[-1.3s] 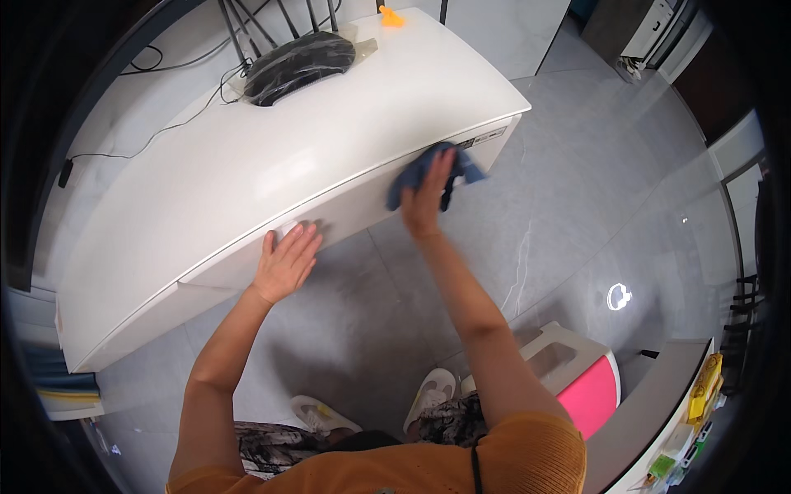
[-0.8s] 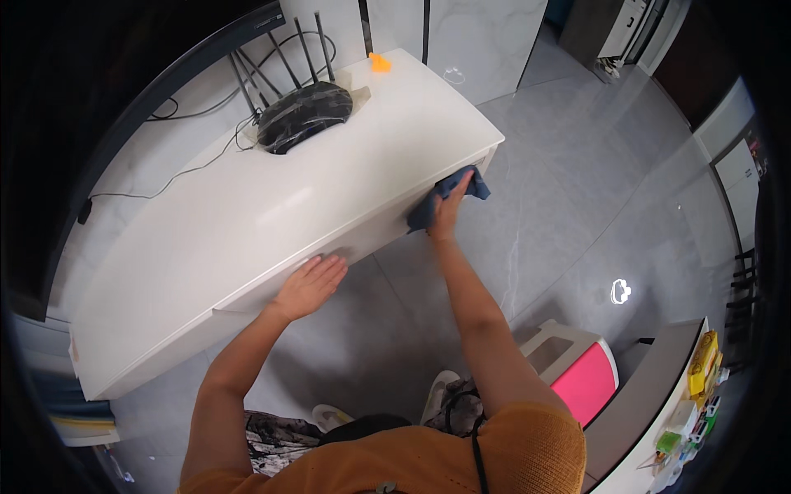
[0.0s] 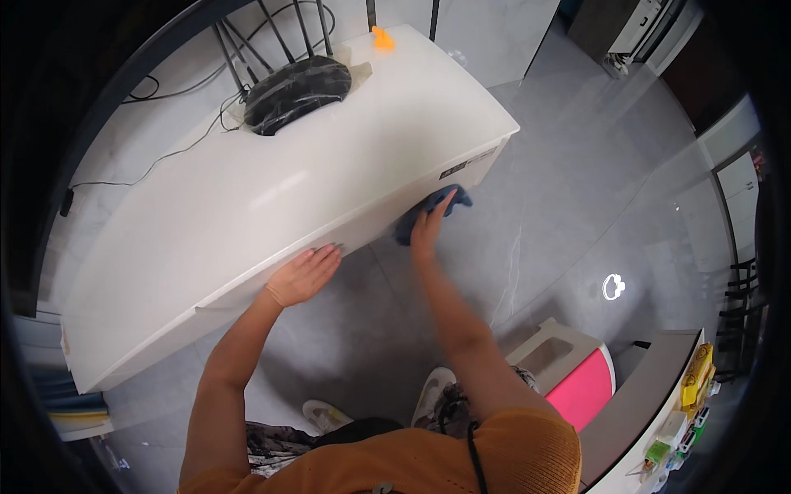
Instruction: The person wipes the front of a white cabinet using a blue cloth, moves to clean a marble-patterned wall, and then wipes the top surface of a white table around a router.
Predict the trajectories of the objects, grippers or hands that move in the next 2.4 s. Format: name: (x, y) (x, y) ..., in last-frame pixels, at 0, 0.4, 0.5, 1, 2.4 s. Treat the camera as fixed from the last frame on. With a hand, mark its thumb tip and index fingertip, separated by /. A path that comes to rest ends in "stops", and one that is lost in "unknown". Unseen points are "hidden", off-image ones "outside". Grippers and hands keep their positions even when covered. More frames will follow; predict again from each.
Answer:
left hand: (325, 273)/(335, 258) (327, 273)/(336, 258) (327, 273)/(336, 257) (328, 273)/(335, 256) (362, 238)/(365, 238)
right hand: (425, 208)/(452, 191) (434, 205)/(458, 189) (441, 201)/(465, 185) (429, 212)/(450, 192) (453, 192)/(460, 194)

